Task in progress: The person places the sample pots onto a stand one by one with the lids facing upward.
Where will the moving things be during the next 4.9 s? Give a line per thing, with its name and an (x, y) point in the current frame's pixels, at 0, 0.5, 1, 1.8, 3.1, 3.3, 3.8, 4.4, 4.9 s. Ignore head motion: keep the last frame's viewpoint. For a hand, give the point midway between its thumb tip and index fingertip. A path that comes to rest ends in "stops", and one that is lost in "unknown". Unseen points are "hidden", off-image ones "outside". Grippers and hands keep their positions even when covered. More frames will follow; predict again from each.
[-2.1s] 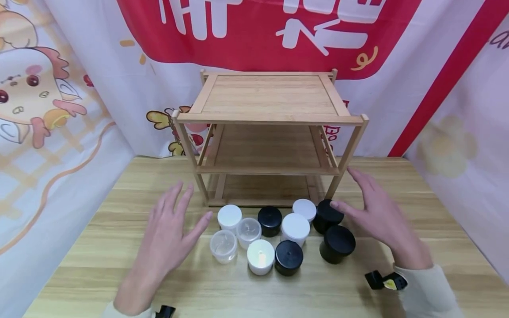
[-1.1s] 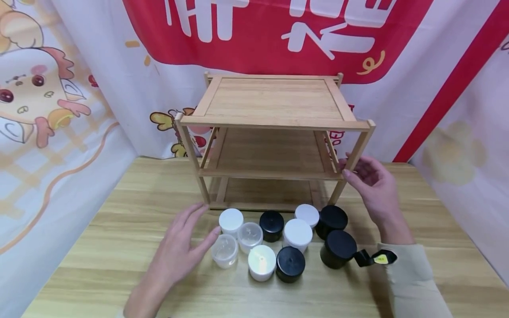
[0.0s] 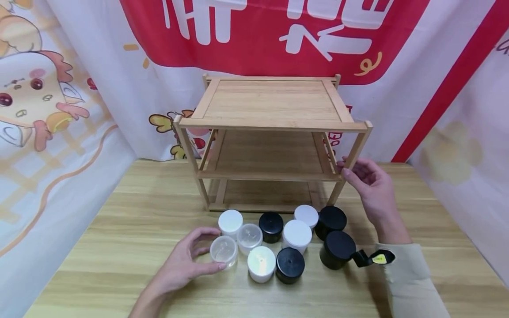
clear plastic sample pot: (224, 253) (225, 251) (225, 252) hidden (218, 199) (228, 176) (273, 109) (299, 94) (310, 96)

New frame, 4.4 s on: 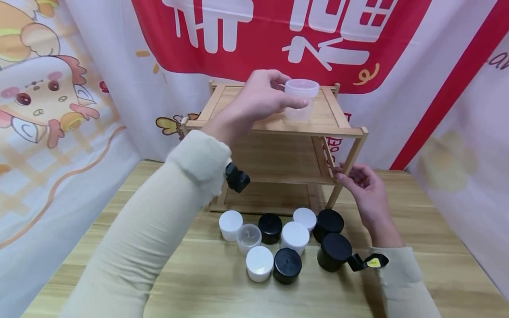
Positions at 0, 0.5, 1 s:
clear plastic sample pot: (300, 100) (310, 102) (317, 97)
left hand: (296, 93) (305, 97) (311, 98)

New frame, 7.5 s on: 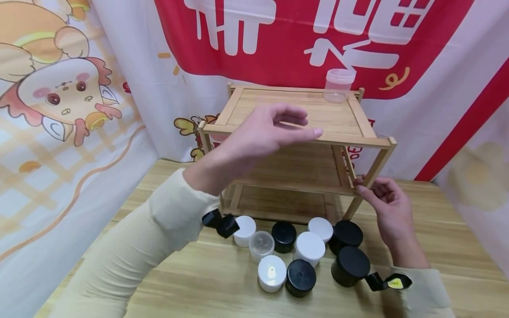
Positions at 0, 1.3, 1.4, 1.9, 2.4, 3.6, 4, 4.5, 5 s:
left hand: (309, 123) (245, 202) (241, 204) (239, 209) (240, 215) (242, 227) stops

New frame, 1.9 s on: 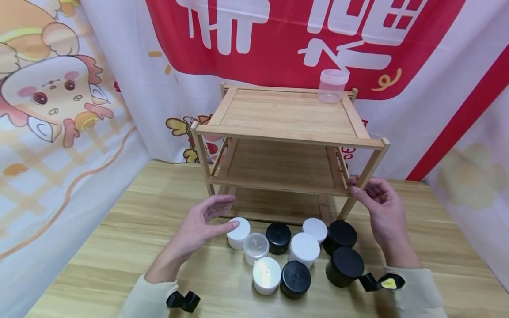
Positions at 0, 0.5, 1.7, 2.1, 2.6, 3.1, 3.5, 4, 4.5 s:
white plastic sample pot: (239, 232) (239, 232) (238, 231) (239, 231) (238, 231) (237, 229) (236, 227) (229, 221) (231, 223)
left hand: (233, 210) (234, 217) (236, 229) (234, 230) (233, 230) (233, 227) (232, 226) (225, 221) (226, 221)

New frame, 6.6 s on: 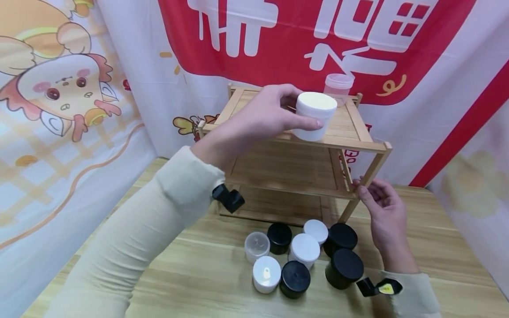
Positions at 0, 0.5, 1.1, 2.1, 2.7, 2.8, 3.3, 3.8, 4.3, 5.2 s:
white plastic sample pot: (314, 116) (326, 112) (326, 104) (340, 102) stops
left hand: (311, 113) (322, 109) (324, 103) (335, 98) (336, 97) (335, 97) (335, 97) (335, 98) (335, 99) (335, 85)

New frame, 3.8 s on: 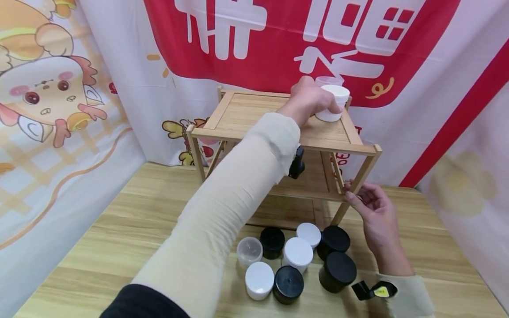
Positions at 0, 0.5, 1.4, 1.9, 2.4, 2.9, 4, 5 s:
left hand: (325, 100) (325, 102) (324, 88) (310, 85) (310, 104) (302, 129) (283, 181) (247, 219)

